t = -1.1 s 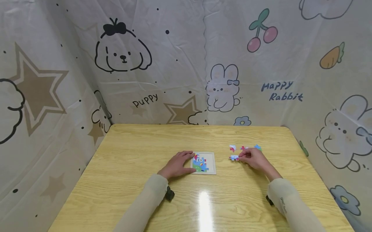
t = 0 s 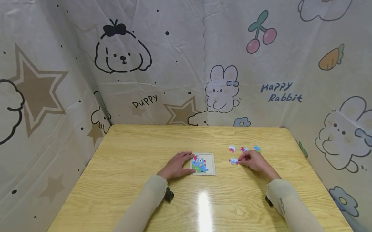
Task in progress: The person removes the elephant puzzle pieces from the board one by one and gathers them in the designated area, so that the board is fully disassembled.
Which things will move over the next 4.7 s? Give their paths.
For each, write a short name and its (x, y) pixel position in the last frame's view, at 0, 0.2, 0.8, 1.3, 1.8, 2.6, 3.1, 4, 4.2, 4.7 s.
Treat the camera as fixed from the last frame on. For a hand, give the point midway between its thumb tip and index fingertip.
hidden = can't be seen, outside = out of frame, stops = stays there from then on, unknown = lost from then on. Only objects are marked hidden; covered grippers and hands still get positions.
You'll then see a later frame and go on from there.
right hand: (237, 161) (237, 161) (229, 156) (208, 156) (204, 159) (203, 162) (203, 162) (202, 161) (202, 161) (204, 157)

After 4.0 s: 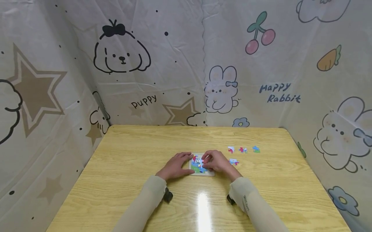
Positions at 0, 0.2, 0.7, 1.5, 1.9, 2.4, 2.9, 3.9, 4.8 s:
blue puzzle piece with elephant eyes: (200, 162) (200, 161) (201, 159) (206, 159) (213, 159) (221, 159) (231, 157) (248, 158) (246, 161)
right hand: (201, 162) (201, 161) (203, 158) (209, 158) (215, 158) (223, 157) (233, 156) (249, 157) (246, 159)

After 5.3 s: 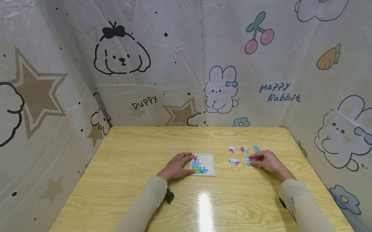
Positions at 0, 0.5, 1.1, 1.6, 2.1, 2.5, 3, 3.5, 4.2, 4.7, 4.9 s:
blue and green puzzle piece: (203, 170) (203, 170) (203, 170) (203, 170) (203, 170) (203, 170) (204, 169) (203, 169) (208, 166) (217, 165) (222, 165)
right hand: (247, 159) (248, 158) (235, 154) (211, 163) (204, 169) (205, 169) (204, 169) (204, 168) (209, 165) (218, 164) (223, 163)

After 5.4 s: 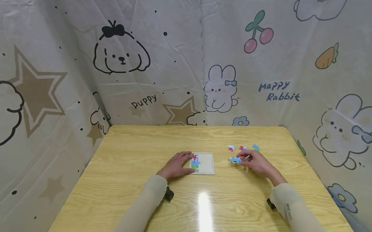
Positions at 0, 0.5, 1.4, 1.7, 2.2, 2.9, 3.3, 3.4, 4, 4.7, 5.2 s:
blue and green puzzle piece: (235, 160) (252, 158) (260, 159) stops
right hand: (236, 159) (251, 157) (259, 158) (259, 158) (258, 158) (242, 151) (220, 151) (213, 152) (199, 157) stops

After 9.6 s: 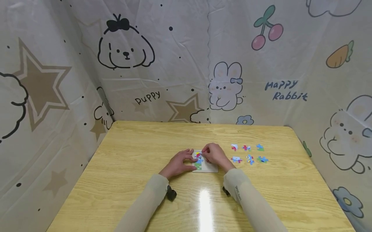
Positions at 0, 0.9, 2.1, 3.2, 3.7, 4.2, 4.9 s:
red and yellow puzzle piece: (199, 155) (201, 155) (200, 154) (207, 157) (215, 160) (227, 165) (237, 172)
right hand: (202, 152) (202, 153) (200, 153) (206, 155) (215, 160) (227, 164) (236, 170)

